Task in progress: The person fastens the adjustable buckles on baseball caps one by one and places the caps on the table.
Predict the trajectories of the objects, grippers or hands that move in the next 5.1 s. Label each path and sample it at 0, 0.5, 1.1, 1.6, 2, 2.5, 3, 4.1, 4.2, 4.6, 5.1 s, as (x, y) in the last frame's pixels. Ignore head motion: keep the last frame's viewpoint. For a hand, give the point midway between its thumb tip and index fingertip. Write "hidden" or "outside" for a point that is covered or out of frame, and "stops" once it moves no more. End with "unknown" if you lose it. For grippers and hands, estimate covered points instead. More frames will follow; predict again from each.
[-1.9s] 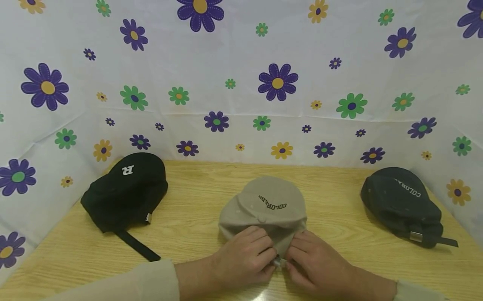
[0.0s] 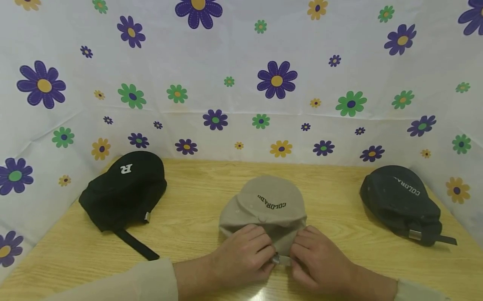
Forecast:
right hand: (284, 254) (288, 253) (272, 251) (272, 253) (273, 253) (276, 254) (278, 252) (285, 252) (285, 252) (276, 249) (271, 250)

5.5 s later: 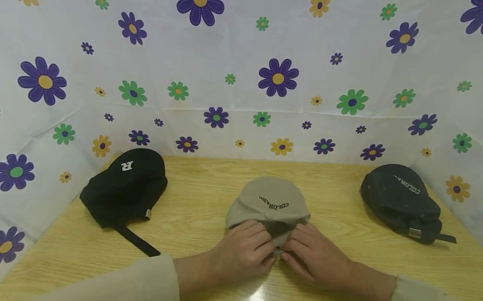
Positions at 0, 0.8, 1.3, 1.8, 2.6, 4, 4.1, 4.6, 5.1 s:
beige Colorado baseball cap: (269, 212) (269, 212) (270, 212) (271, 213) (272, 213) (287, 206) (290, 206) (308, 200) (329, 191)
left hand: (263, 244) (263, 244) (262, 244) (262, 243) (267, 246) (247, 233) (243, 232) (214, 222) (173, 207)
right hand: (272, 247) (275, 248) (279, 249) (284, 250) (267, 248) (287, 230) (289, 229) (306, 219) (324, 213)

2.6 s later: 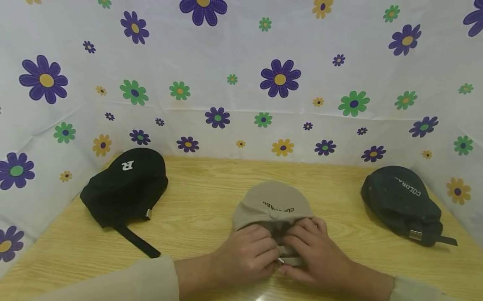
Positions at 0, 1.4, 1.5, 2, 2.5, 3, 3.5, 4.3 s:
beige Colorado baseball cap: (273, 214) (288, 207) (291, 207) (309, 201) (330, 193) (346, 191) (352, 190) (351, 193)
dark gray Colorado baseball cap: (402, 203) (402, 203) (402, 203) (402, 203) (402, 203) (422, 202) stops
left hand: (268, 248) (248, 234) (244, 233) (215, 223) (173, 207) (151, 201) (132, 197) (118, 188)
right hand: (268, 249) (287, 231) (290, 230) (306, 220) (325, 215) (340, 210) (347, 211) (344, 215)

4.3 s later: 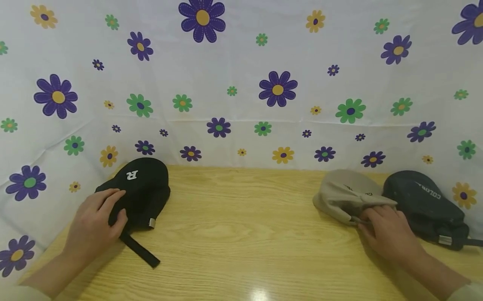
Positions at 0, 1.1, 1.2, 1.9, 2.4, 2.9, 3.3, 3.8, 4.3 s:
black baseball cap with white R: (132, 197) (134, 199) (135, 199) (139, 199) (144, 198) (150, 199) (155, 199) (162, 199) (168, 199)
left hand: (124, 197) (129, 199) (129, 199) (135, 200) (140, 200) (145, 201) (150, 201) (158, 200) (164, 201)
right hand: (345, 221) (341, 221) (341, 222) (339, 224) (332, 223) (326, 225) (322, 227) (312, 226) (306, 225)

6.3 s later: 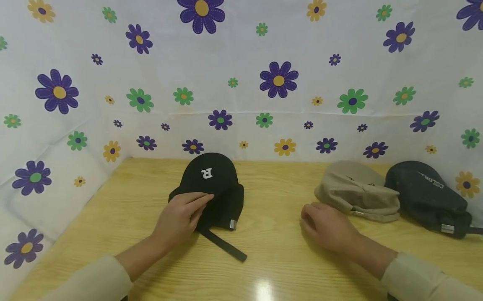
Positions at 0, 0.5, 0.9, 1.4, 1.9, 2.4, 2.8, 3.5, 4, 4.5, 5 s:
black baseball cap with white R: (208, 193) (225, 194) (234, 194) (244, 194) (252, 195) stops
left hand: (204, 198) (221, 199) (230, 199) (242, 199) (251, 200) (253, 200) (250, 202) (244, 220) (258, 249) (252, 247) (250, 239)
right hand: (292, 215) (291, 215) (283, 216) (277, 217) (269, 218) (263, 220) (263, 225) (262, 223) (266, 223) stops

